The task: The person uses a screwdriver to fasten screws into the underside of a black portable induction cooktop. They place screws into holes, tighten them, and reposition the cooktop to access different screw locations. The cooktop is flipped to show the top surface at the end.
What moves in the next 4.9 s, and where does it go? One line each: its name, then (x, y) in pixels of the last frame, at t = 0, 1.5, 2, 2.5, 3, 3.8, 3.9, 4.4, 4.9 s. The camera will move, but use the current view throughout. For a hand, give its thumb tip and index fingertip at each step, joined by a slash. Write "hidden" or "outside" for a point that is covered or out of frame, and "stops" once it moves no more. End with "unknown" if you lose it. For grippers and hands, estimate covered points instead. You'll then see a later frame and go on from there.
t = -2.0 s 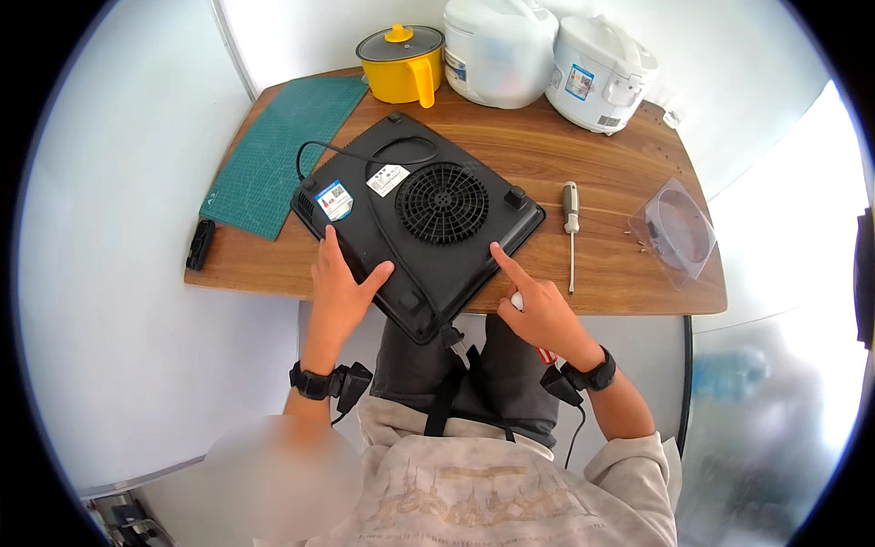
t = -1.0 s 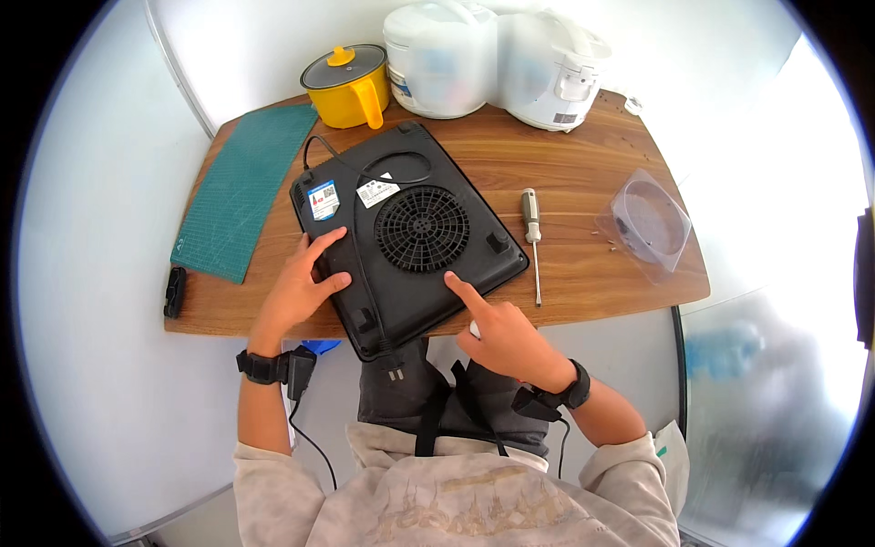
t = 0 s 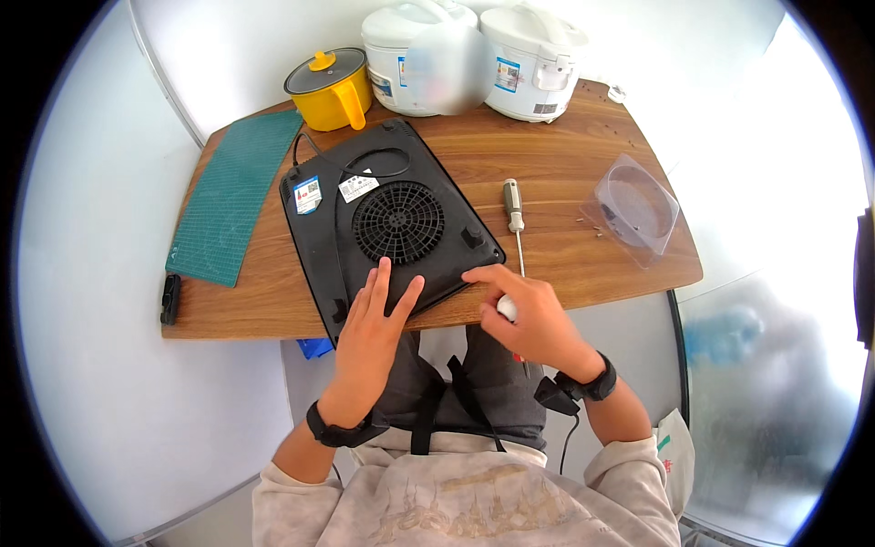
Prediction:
black induction cooktop base: (388, 227) (356, 241) stops
stars-and-stripes screwdriver: (514, 332) (469, 285) (459, 275) (405, 292) (419, 307) (464, 275) (466, 275) (517, 293) (517, 315)
left hand: (387, 327)/(419, 278) (385, 334)/(390, 307) (427, 327)/(429, 298) (426, 330)/(418, 302) (430, 333)/(426, 312) (434, 325)/(433, 308) (434, 326)/(434, 309) (430, 326)/(439, 307) (418, 299)/(427, 286)
right hand: (487, 314)/(471, 281) (473, 245)/(464, 242) (424, 277)/(425, 240) (374, 309)/(383, 267) (435, 325)/(405, 286) (457, 292)/(460, 229) (460, 291)/(466, 226) (524, 296)/(564, 250) (526, 314)/(565, 276)

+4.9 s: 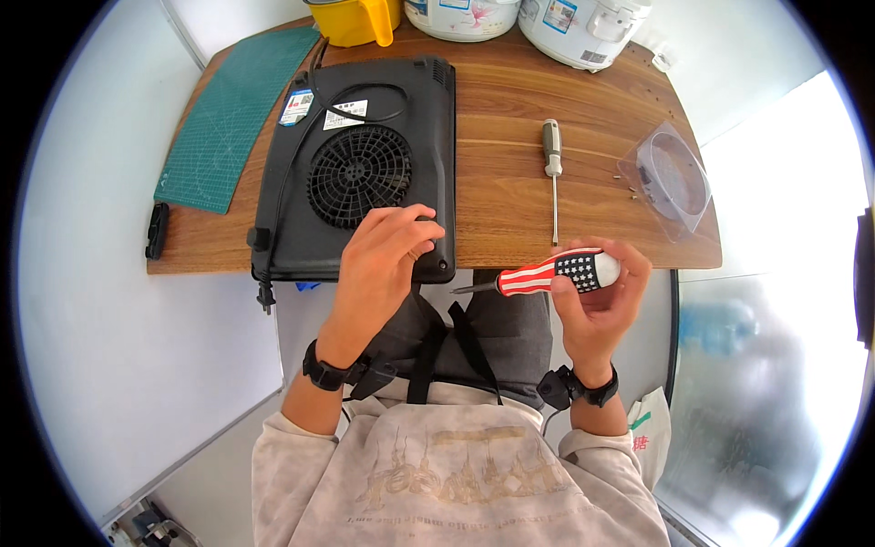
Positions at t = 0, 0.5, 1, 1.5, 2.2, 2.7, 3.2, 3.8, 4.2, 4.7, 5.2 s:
stars-and-stripes screwdriver: (539, 278) (545, 270) (545, 265) (539, 270) (535, 291) (517, 310) (518, 294) (567, 282) (612, 237) (596, 191) (579, 176)
small metal screw: hidden hidden hidden hidden (443, 267) (443, 266) (451, 252) (514, 218) (579, 170) (574, 140) hidden
left hand: (421, 241)/(434, 228) (426, 243)/(434, 226) (429, 243)/(435, 227) (430, 245)/(434, 227) (430, 246)/(435, 232) (432, 258)/(443, 247) (435, 270)/(446, 247) (429, 254)/(441, 238) (427, 245)/(435, 222) (423, 251)/(434, 226) (432, 291)/(445, 236)
right hand: (549, 278)/(601, 242) (559, 275)/(627, 245) (554, 275)/(629, 245) (545, 277)/(619, 248) (545, 310)/(577, 282) (522, 327)/(514, 293) (530, 312)/(525, 283) (565, 298)/(582, 270) (609, 256)/(624, 239) (596, 212)/(606, 190) (579, 209)/(585, 177)

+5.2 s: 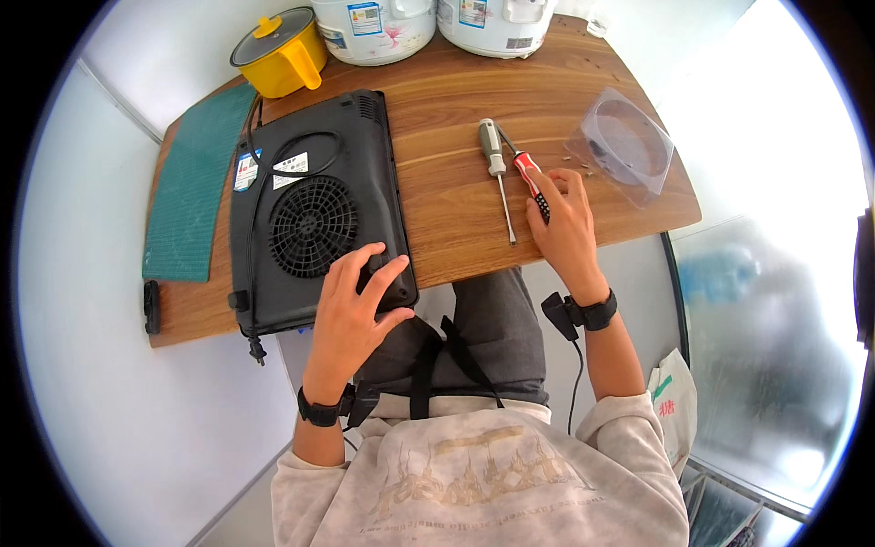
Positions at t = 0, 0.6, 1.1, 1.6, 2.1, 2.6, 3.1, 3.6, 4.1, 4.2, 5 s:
black induction cooktop base: (317, 211) (316, 208) (305, 220) (279, 223) (248, 229) (234, 223) (234, 213) (233, 209) (168, 185) hidden hidden
black cooktop top panel with blue ring: hidden hidden hidden hidden hidden hidden hidden hidden (187, 203) (190, 211) (285, 232)
left hand: (406, 314)/(402, 262) (388, 307)/(404, 265) (383, 330)/(400, 290) (362, 330)/(380, 302) (321, 346)/(313, 323) (282, 345)/(212, 288) (209, 329)/(154, 308) (189, 392)/(140, 324) (111, 364)/(109, 325) (104, 351)/(113, 319) (211, 316)/(225, 302)

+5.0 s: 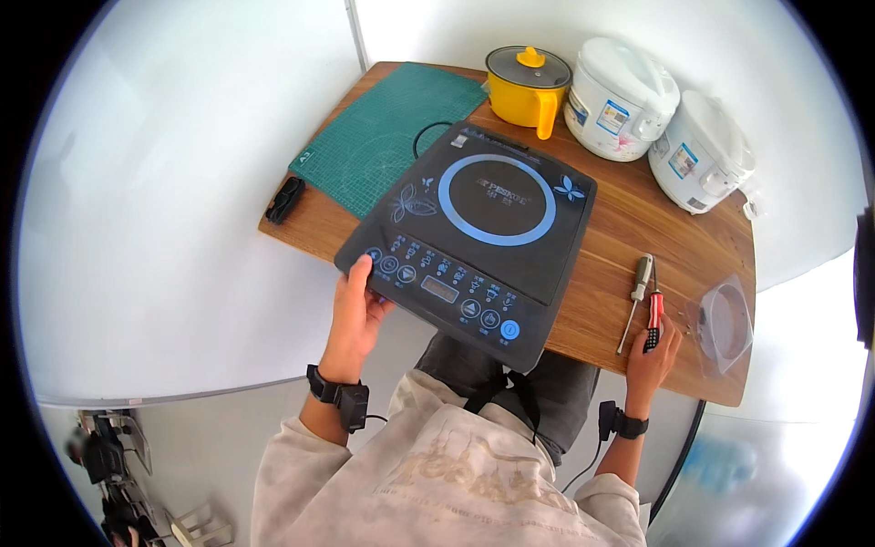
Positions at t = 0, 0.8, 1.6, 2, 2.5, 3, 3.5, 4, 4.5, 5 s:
black cooktop top panel with blue ring: (473, 239) (527, 236) (537, 233) (541, 231) (541, 232) (542, 234) (531, 223) (421, 216) (280, 170) (284, 99)
left hand: (363, 256)/(376, 251) (435, 285)/(445, 277) (427, 277)/(442, 288) (446, 264)/(446, 252) (452, 267)/(445, 247) (440, 265)/(436, 243) (400, 264)/(402, 243) (303, 277)/(317, 265) (219, 285)/(197, 261) (241, 189)/(224, 185)
right hand: (648, 333)/(665, 313) (646, 337)/(662, 315) (648, 328)/(669, 309) (600, 300)/(623, 283) (607, 296)/(626, 283) (609, 300)/(629, 278) (584, 306)/(620, 275) (492, 310)/(533, 246) (496, 336)/(505, 285) (552, 336)/(564, 296)

